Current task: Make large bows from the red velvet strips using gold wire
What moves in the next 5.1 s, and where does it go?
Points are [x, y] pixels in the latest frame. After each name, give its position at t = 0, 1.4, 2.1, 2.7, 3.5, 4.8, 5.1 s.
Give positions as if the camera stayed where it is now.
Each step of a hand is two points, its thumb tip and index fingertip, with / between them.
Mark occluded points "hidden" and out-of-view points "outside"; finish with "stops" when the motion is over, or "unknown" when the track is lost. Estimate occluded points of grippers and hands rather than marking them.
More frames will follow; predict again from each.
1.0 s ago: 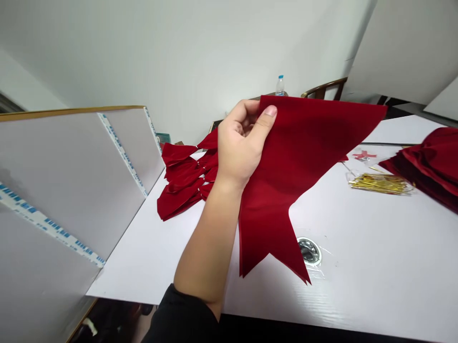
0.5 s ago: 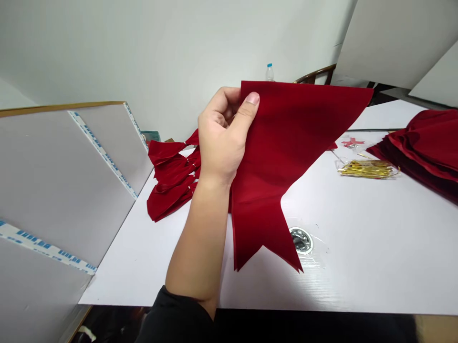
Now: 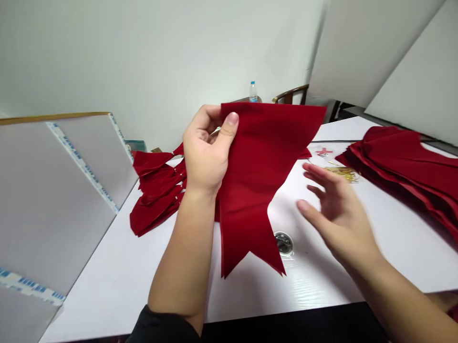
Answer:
red velvet strip with notched ends: [258, 167] [250, 208] [242, 191] [236, 188] [236, 187] [250, 190] [273, 189]
left hand: [238, 112]/[232, 120] [192, 186]/[182, 197] [185, 186]/[180, 190] [180, 186]/[174, 187] [180, 186]/[174, 186] [215, 165]/[215, 170] [262, 162]/[256, 171]

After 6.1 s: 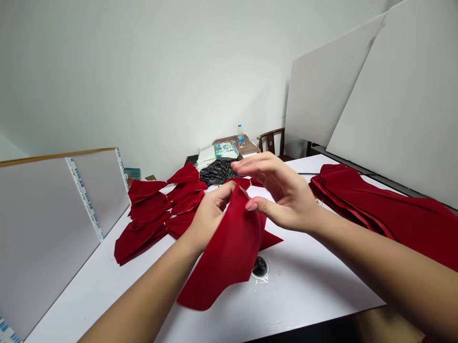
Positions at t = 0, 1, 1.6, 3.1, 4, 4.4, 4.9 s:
red velvet strip with notched ends: [229, 243] [265, 258] [242, 245] [243, 230] stops
left hand: [250, 196]/[246, 208] [190, 214]/[177, 219] [191, 234]/[184, 239] [223, 251]/[222, 253] [223, 246]/[224, 252] [224, 247]/[224, 253] [223, 248]/[216, 255]
right hand: [244, 208]/[238, 187] [313, 204]/[330, 206] [273, 215]/[282, 214] [261, 239]/[264, 242] [262, 238]/[267, 243] [263, 238]/[268, 244] [265, 239]/[273, 240]

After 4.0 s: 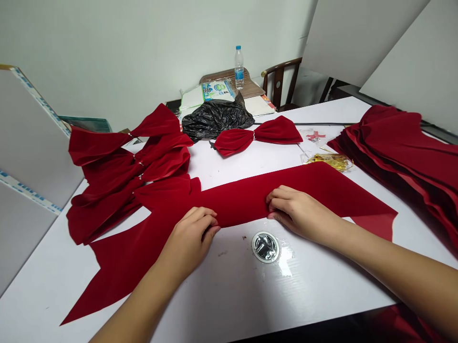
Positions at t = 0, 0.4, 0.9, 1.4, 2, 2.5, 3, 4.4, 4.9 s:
left hand: [216, 223]/[217, 228] [217, 224]/[218, 230] [216, 225]/[207, 234] [217, 223]/[217, 229] [218, 224]/[217, 229] [218, 225]/[217, 230] [217, 226]/[213, 234] [217, 223]/[220, 225] [218, 224]/[219, 229]

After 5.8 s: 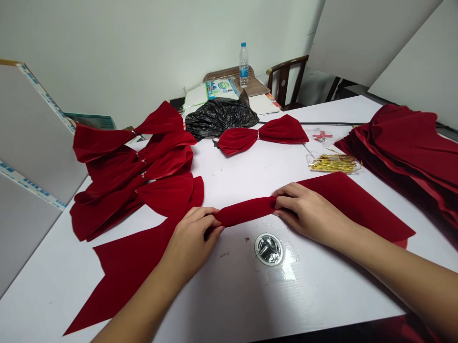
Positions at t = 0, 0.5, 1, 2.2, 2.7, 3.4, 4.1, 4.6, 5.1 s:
red velvet strip with notched ends: [247, 211] [248, 212] [249, 210] [263, 213] [261, 214] [271, 209] [273, 219] [279, 202] [278, 210]
red velvet bow tied with wire: [258, 133] [258, 133] [258, 133] [258, 133] [258, 133] [258, 133] [259, 130] [254, 116] [191, 145]
left hand: [219, 224]/[219, 231] [220, 223]/[220, 228] [219, 222]/[213, 230] [258, 215]/[257, 221] [258, 216]/[256, 220] [269, 219]/[263, 215] [250, 137]/[256, 134] [255, 115]/[256, 113] [196, 143]/[198, 138]
right hand: [277, 208]/[276, 212] [278, 207]/[285, 212] [279, 206]/[289, 210] [269, 220]/[267, 219] [268, 212]/[262, 210] [286, 206]/[279, 209] [273, 218]/[264, 219] [286, 197]/[273, 203] [286, 205]/[271, 211]

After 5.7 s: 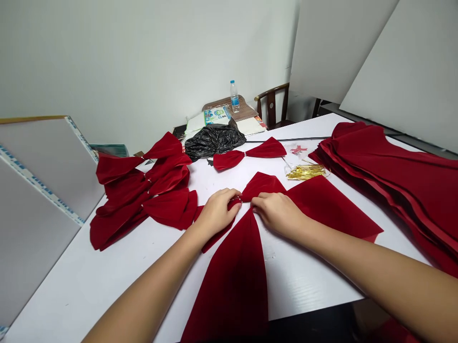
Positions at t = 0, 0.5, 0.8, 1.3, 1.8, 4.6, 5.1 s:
red velvet strip with notched ends: [252, 210] [246, 211] [245, 211] [246, 210] [245, 210] hidden [231, 95]

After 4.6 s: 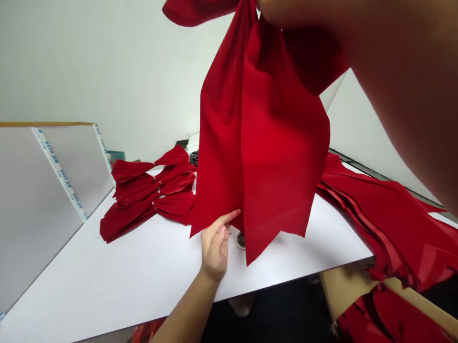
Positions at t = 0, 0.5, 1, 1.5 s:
red velvet strip with notched ends: hidden [244, 129] [248, 150] [245, 155]
red velvet bow tied with wire: hidden hidden [257, 28] [256, 41]

